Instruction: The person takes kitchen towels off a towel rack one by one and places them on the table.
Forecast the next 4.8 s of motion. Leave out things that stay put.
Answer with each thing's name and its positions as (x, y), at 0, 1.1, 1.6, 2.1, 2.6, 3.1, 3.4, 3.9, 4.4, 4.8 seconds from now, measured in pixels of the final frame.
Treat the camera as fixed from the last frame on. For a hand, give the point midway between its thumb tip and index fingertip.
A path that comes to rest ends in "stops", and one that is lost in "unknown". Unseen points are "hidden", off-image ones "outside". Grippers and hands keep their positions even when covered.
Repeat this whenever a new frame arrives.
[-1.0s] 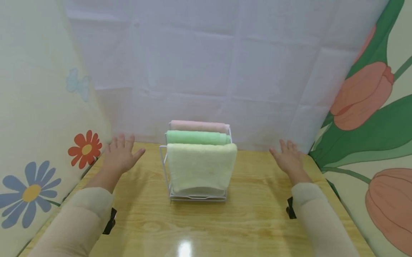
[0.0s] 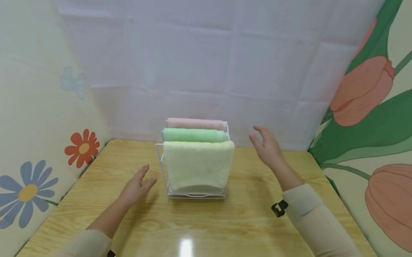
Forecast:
pale yellow towel: (198, 164) (198, 164) (198, 164) (198, 164) (198, 165) (198, 164) (198, 161) (199, 152) (201, 137) (206, 124)
left hand: (141, 170) (157, 191) stops
right hand: (238, 130) (208, 133) (195, 137) (183, 141) (181, 148) (181, 145) (182, 141) (186, 131) (189, 115) (197, 102)

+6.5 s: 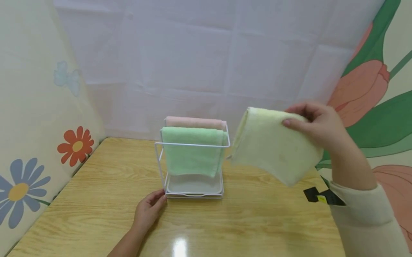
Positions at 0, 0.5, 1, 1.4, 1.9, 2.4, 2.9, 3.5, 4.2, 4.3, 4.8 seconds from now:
pale yellow towel: hidden (276, 160) (270, 174) (267, 182) (264, 194) (260, 200) (262, 199) (262, 200) (264, 199) stops

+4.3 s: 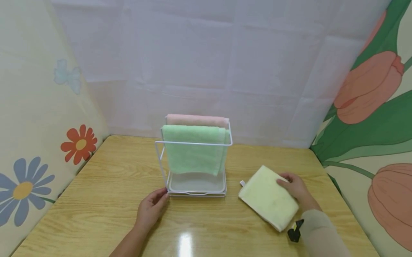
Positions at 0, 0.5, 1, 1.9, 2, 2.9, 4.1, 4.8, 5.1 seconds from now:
pale yellow towel: (269, 198) (269, 197) (269, 198) (273, 190) (274, 189) (285, 181) (294, 169) (301, 165) (303, 165)
right hand: (264, 177) (264, 177) (262, 178) (253, 187) (254, 187) (259, 182) (260, 182) (269, 176) (270, 175)

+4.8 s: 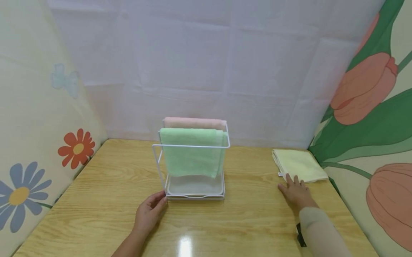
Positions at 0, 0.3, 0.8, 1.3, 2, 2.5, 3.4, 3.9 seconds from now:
right hand: (268, 178) (268, 177) (262, 163) (253, 141) (213, 117) (191, 121) (176, 132) (176, 133)

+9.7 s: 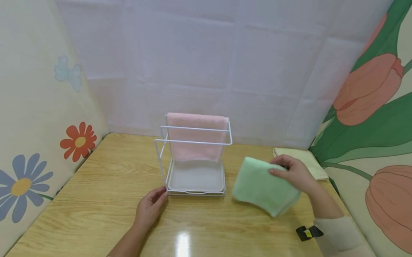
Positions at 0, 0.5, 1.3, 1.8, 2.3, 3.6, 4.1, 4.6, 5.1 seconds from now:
light green towel: (266, 186) (263, 199) (262, 191) (258, 200) (258, 201) (258, 198) (260, 188) stops
right hand: (255, 166) (251, 177) (250, 165) (250, 175) (250, 176) (239, 187) (238, 183) (236, 185) (222, 201)

